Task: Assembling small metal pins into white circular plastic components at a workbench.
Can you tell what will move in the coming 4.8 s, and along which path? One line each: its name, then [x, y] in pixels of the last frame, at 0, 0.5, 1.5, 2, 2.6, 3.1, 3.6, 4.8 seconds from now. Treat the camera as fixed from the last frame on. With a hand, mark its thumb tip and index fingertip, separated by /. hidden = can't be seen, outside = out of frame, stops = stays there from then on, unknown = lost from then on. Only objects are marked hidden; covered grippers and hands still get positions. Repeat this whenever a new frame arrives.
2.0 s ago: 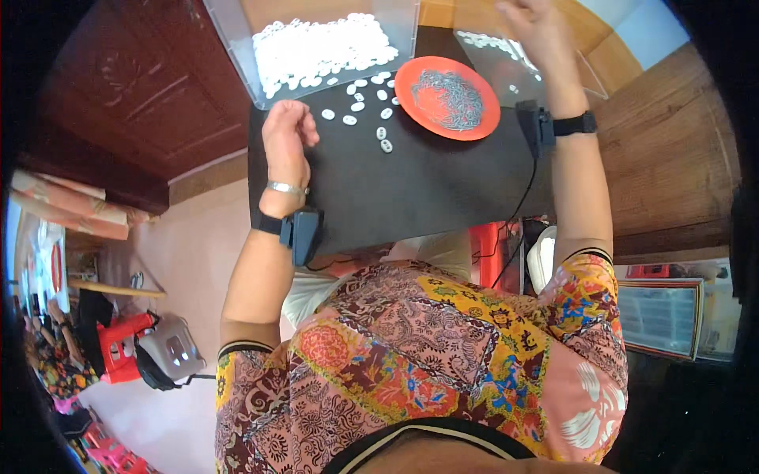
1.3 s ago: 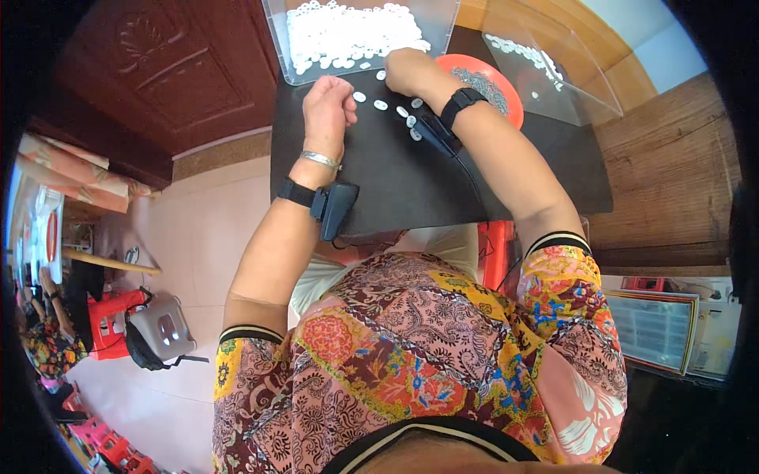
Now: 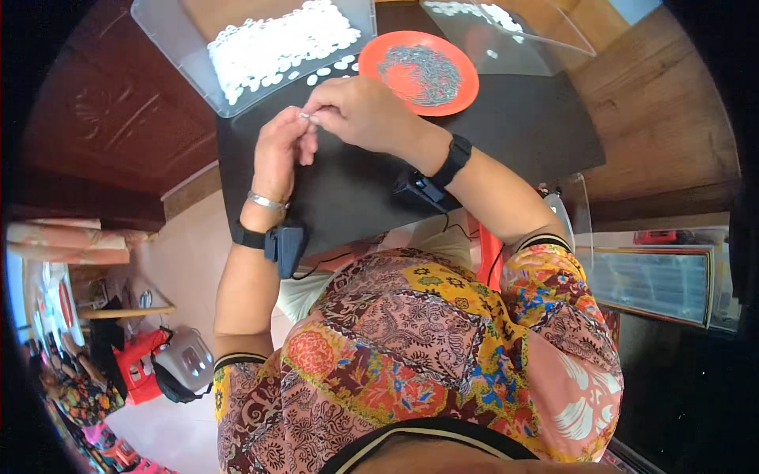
white oval two-hole shell: [316, 112] [316, 112] [316, 112] [316, 112] hidden hidden hidden [313, 95]
small metal spring pin: hidden hidden hidden hidden hidden [307, 111] hidden [301, 96]
right hand: [319, 116]/[316, 111] [411, 66]/[410, 64] [401, 58]/[409, 58] [313, 97]/[311, 104] [308, 99]/[315, 110] [308, 106]/[314, 114] [310, 107]/[315, 112] [319, 88]/[311, 85]

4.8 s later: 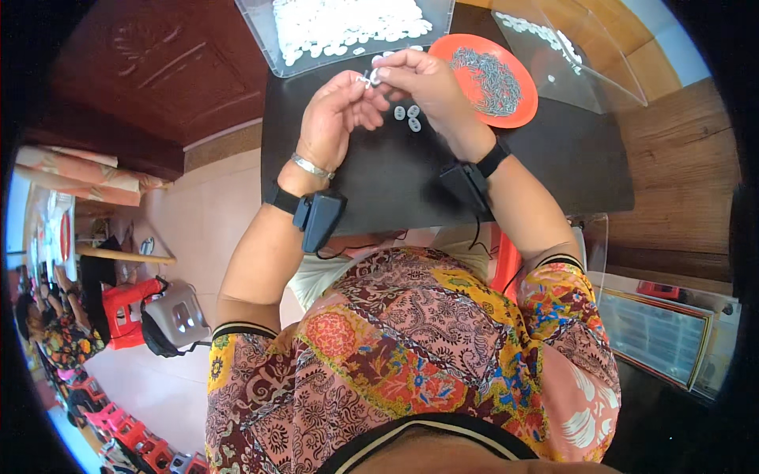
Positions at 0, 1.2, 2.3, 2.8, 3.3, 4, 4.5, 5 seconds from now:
white plastic inner plunger: [365, 81] [355, 83] hidden [365, 96] [358, 85] [364, 96] stops
small metal spring pin: [366, 73] [355, 76] hidden [370, 90] stops
right hand: [385, 70]/[376, 66] [380, 87]/[372, 81] [384, 80]/[375, 78] [387, 79]/[374, 74] [377, 94]/[366, 77] [385, 81]/[371, 75] [380, 86]/[370, 78] [383, 86]/[371, 83]

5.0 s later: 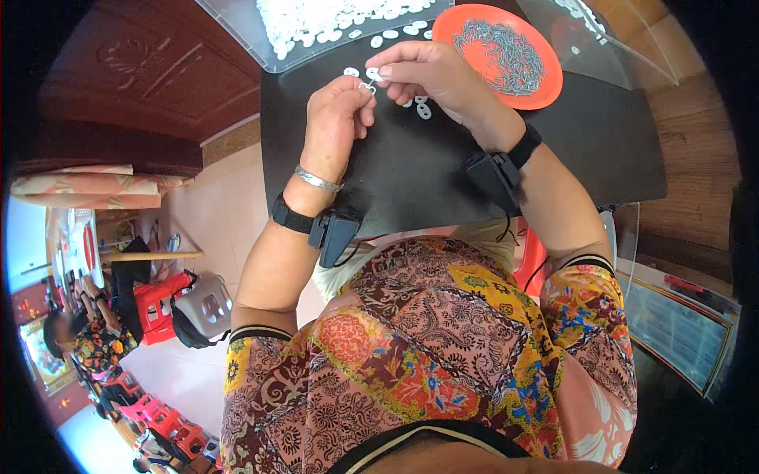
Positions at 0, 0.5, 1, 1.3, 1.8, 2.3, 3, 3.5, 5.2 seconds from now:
left hand: [364, 90]/[373, 103] [363, 89]/[371, 102] [357, 84]/[374, 89] [351, 79]/[369, 86] [359, 80]/[371, 91] [363, 82]/[369, 91] [359, 83]/[366, 95] [359, 78]/[368, 90] [352, 76]/[364, 88]
right hand: [383, 71]/[370, 68] [378, 75]/[367, 67] [372, 97]/[363, 69] [376, 93]/[362, 68] [376, 92]/[365, 65] [384, 70]/[362, 58] [373, 92]/[358, 66] [374, 92]/[356, 67] [367, 99]/[357, 75]

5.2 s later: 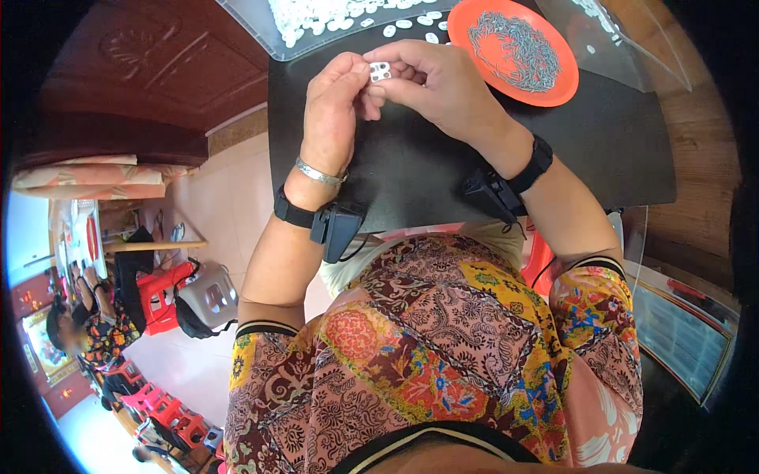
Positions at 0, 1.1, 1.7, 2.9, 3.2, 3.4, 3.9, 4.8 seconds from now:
left hand: [364, 65]/[376, 78] [364, 64]/[380, 81] [342, 57]/[357, 69] [349, 54]/[362, 68] [343, 53]/[358, 66] [347, 52]/[362, 63] [349, 53]/[364, 63] [331, 52]/[347, 60]
right hand: [379, 89]/[370, 64] [377, 83]/[379, 67] outside [481, 42]/[481, 44] [482, 42]/[485, 43] [488, 26]/[498, 29] [398, 21]/[410, 20] [370, 12]/[372, 9]

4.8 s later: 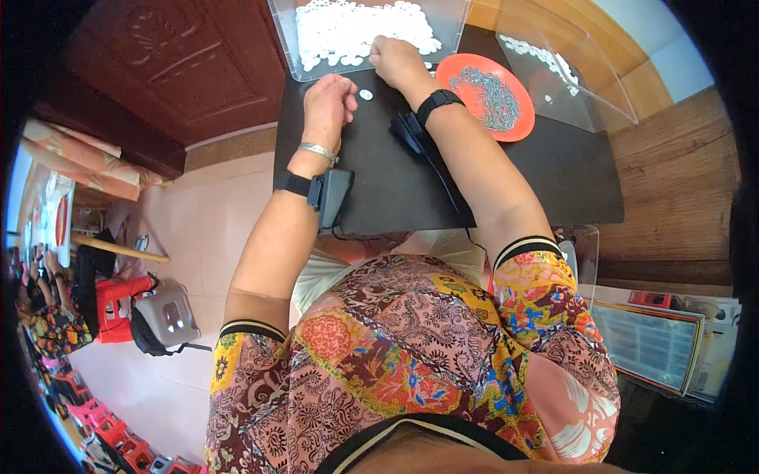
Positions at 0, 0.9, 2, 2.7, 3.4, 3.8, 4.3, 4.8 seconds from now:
white plastic inner plunger: hidden [368, 80] [383, 103] [386, 107] [353, 85] stops
small metal spring pin: hidden hidden hidden [390, 107] [360, 80] stops
white oval two-hole shell: [410, 123] [410, 123] [410, 123] [410, 123] [410, 123] [403, 121] [384, 125] [384, 125]
left hand: [344, 82]/[355, 91] [364, 86]/[374, 95] [381, 106]/[381, 118] [385, 111]/[384, 123] [353, 88]/[355, 97] stops
right hand: [375, 55]/[377, 53] [363, 68]/[366, 65] [396, 100]/[395, 100] [395, 101]/[398, 104] [432, 64]/[430, 65] [404, 122]/[405, 114] [482, 80]/[485, 81] [476, 96]/[481, 95]

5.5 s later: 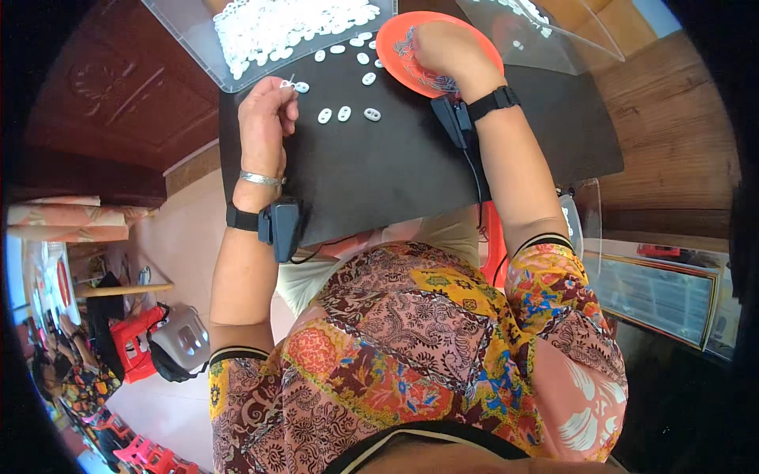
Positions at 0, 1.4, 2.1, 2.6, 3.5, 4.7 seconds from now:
white plastic inner plunger: [287, 85] [308, 86] [283, 81] [288, 83] [313, 88] [315, 90]
small metal spring pin: [292, 78] [312, 77] [286, 74] [292, 75] [317, 81] [319, 84]
white oval two-hole shell: [325, 115] [325, 115] [325, 115] [325, 87] [324, 73] [321, 75]
white oval two-hole shell: [344, 114] [344, 114] [344, 114] [339, 97] [362, 108] [362, 108]
left hand: [288, 89]/[292, 96] [310, 89]/[315, 96] [282, 83]/[290, 91] [286, 85]/[294, 93] [311, 91]/[319, 101] [312, 92]/[321, 102]
right hand: [428, 49]/[430, 50] [344, 55]/[345, 62] [333, 107]/[323, 94] [329, 83]/[324, 82] [335, 67]/[327, 67] [330, 70]/[322, 68]

